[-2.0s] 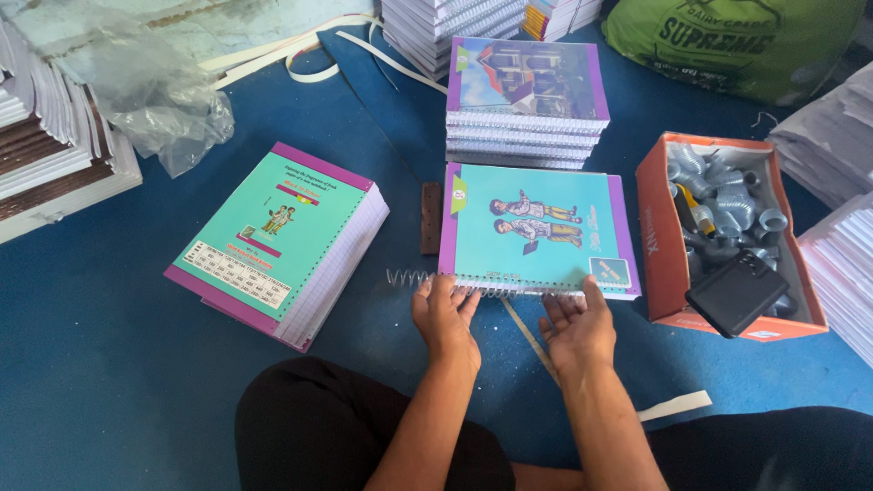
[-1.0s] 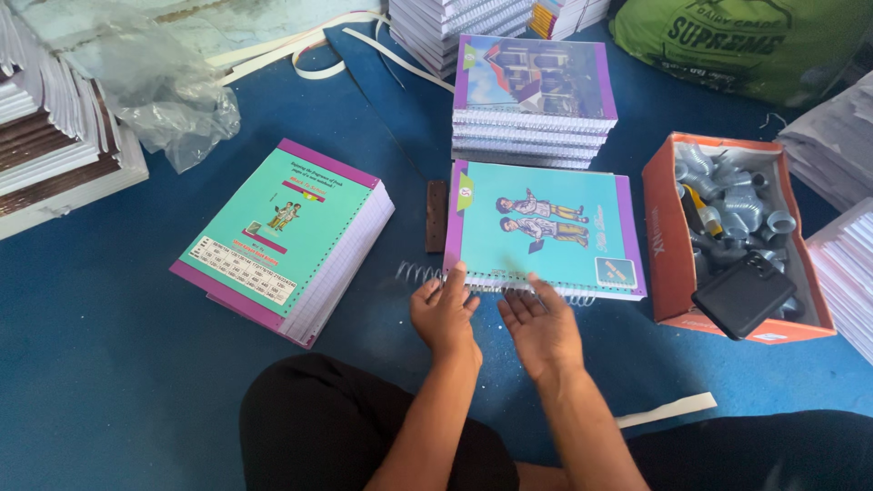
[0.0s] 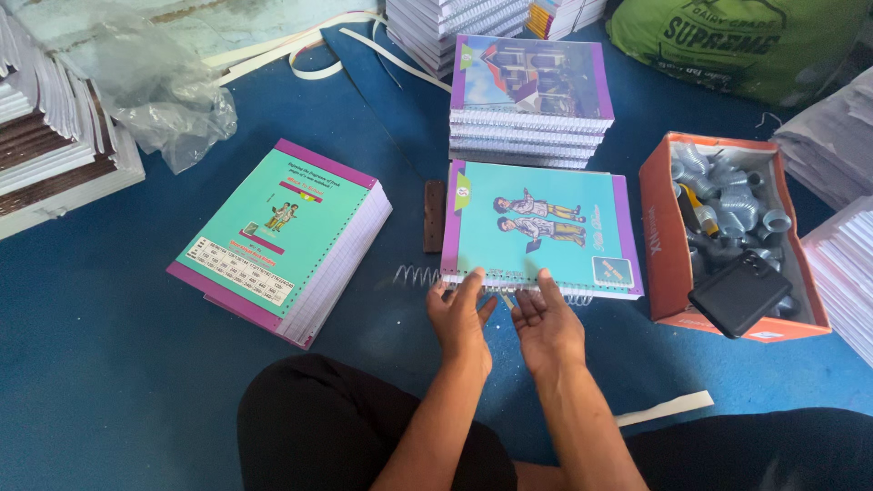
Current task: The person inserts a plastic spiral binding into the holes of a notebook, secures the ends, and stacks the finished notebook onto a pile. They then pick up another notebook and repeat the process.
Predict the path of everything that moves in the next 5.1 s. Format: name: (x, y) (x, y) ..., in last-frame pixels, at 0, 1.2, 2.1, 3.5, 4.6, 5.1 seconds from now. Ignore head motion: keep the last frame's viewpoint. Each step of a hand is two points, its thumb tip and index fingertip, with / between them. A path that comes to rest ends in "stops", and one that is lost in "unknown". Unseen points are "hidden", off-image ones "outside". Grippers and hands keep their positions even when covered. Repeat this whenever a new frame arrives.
left hand: (478, 271)/(450, 276) (453, 268)/(451, 274) (486, 278)/(449, 277) (457, 278)/(430, 277) (437, 265)/(439, 271) (459, 265)/(439, 277)
right hand: (546, 274)/(537, 279) (518, 285)/(520, 283) (537, 272)/(526, 290) (608, 279)/(569, 294) (524, 281)/(524, 276) (510, 283)/(518, 272)

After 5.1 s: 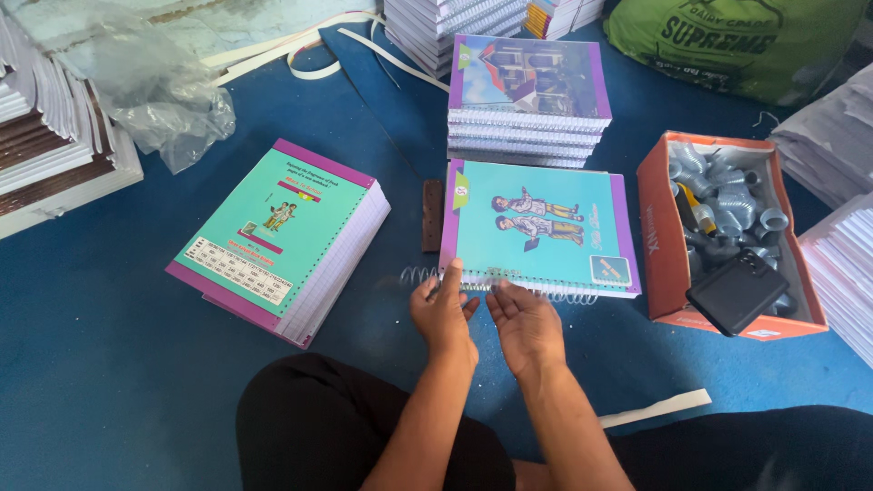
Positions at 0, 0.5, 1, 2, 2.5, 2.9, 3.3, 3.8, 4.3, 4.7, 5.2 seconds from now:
left hand: (457, 264)/(437, 275) (482, 267)/(460, 274) (456, 273)/(462, 268) (472, 271)/(467, 282) (454, 267)/(461, 271) (457, 273)/(456, 275) (459, 276)/(455, 272) (459, 264)/(451, 280) (467, 278)/(450, 264) (464, 264)/(458, 276) (478, 285)/(466, 274)
right hand: (508, 282)/(516, 271) (542, 275)/(531, 278) (558, 267)/(546, 282) (587, 277)/(575, 279) (608, 286)/(583, 285) (608, 289)/(589, 292) (607, 275)/(581, 283) (621, 280)/(587, 278) (615, 272)/(575, 296) (598, 288)/(586, 275) (605, 276)/(582, 290)

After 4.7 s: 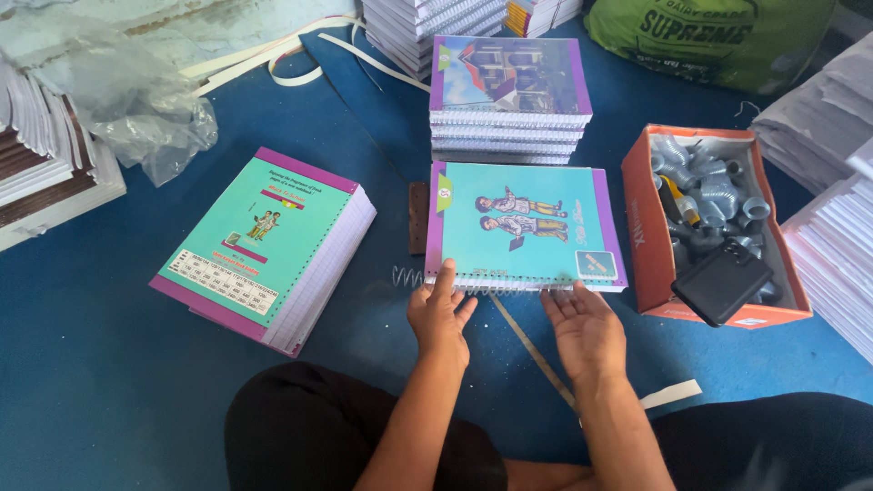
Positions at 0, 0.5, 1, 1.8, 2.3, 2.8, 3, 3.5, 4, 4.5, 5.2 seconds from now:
left hand: (451, 263)/(446, 276) (466, 284)/(454, 274) (457, 281)/(448, 275) (463, 273)/(461, 279) (465, 270)/(460, 271) (469, 266)/(467, 278) (449, 269)/(449, 271) (449, 263)/(448, 282) (456, 270)/(450, 281) (450, 268)/(442, 273) (449, 267)/(444, 277)
right hand: (583, 282)/(572, 270) (590, 271)/(569, 286) (598, 273)/(568, 295) (593, 265)/(562, 280) (565, 279)/(558, 283) (552, 282)/(550, 274) (557, 270)/(550, 281) (555, 285)/(555, 283) (584, 273)/(565, 273) (604, 267)/(580, 294) (592, 270)/(570, 282)

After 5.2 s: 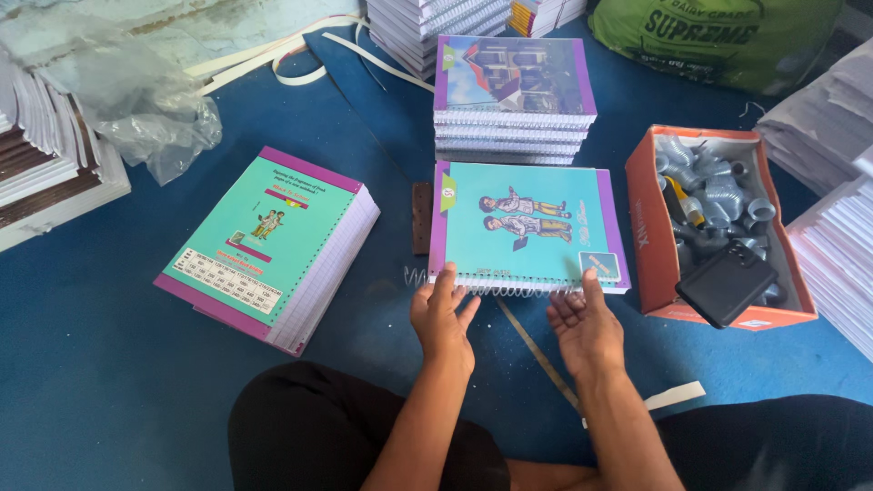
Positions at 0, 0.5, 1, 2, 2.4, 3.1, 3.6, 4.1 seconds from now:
right hand: (594, 273)/(571, 284) (557, 285)/(551, 281) (558, 281)/(550, 275) (564, 278)/(555, 288) (585, 283)/(567, 280) (615, 283)/(586, 276) (619, 279)/(586, 280) (589, 273)/(573, 285)

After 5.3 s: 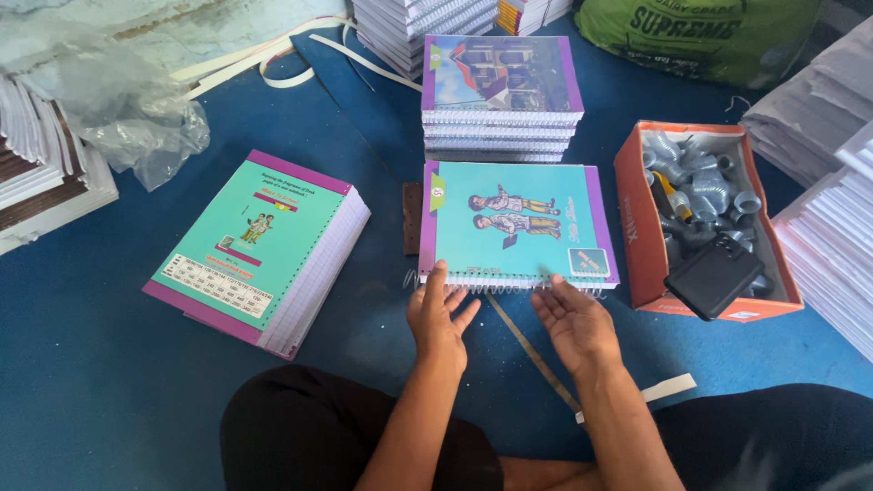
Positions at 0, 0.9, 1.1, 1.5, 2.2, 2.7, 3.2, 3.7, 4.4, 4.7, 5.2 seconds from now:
left hand: (441, 266)/(445, 276) (446, 274)/(448, 270) (451, 271)/(451, 279) (436, 267)/(444, 272) (437, 270)/(438, 270) (444, 258)/(447, 280) (468, 268)/(466, 277) (462, 271)/(459, 275) (433, 268)/(438, 272) (435, 260)/(439, 277) (446, 268)/(444, 284)
right hand: (557, 277)/(552, 276) (559, 268)/(552, 284) (564, 268)/(557, 282) (567, 269)/(559, 281) (611, 265)/(583, 278) (576, 280)/(570, 275) (580, 273)/(567, 271) (571, 260)/(559, 284) (557, 266)/(551, 279) (574, 276)/(565, 272) (585, 273)/(570, 272)

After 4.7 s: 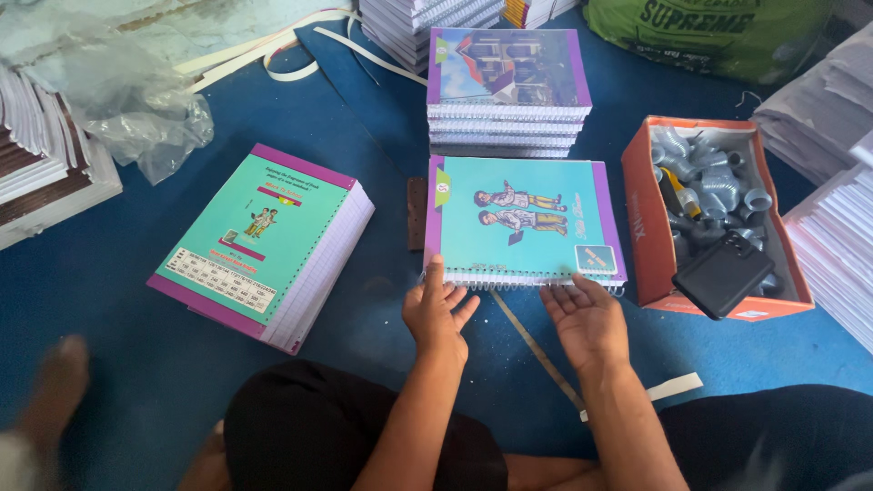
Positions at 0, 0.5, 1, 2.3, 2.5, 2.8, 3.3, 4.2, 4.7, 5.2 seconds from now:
left hand: (438, 258)/(442, 275) (449, 266)/(447, 282) (451, 265)/(446, 281) (450, 266)/(456, 269) (465, 269)/(465, 276) (450, 265)/(459, 271) (445, 265)/(454, 280) (432, 263)/(443, 274) (430, 276)/(419, 266) (416, 262)/(426, 239)
right hand: (580, 275)/(570, 271) (590, 272)/(575, 271) (630, 285)/(599, 277) (602, 267)/(586, 279) (606, 262)/(582, 273) (590, 273)/(574, 274) (620, 277)/(596, 270) (649, 273)/(601, 284) (645, 270)/(625, 268) (646, 268)/(626, 234)

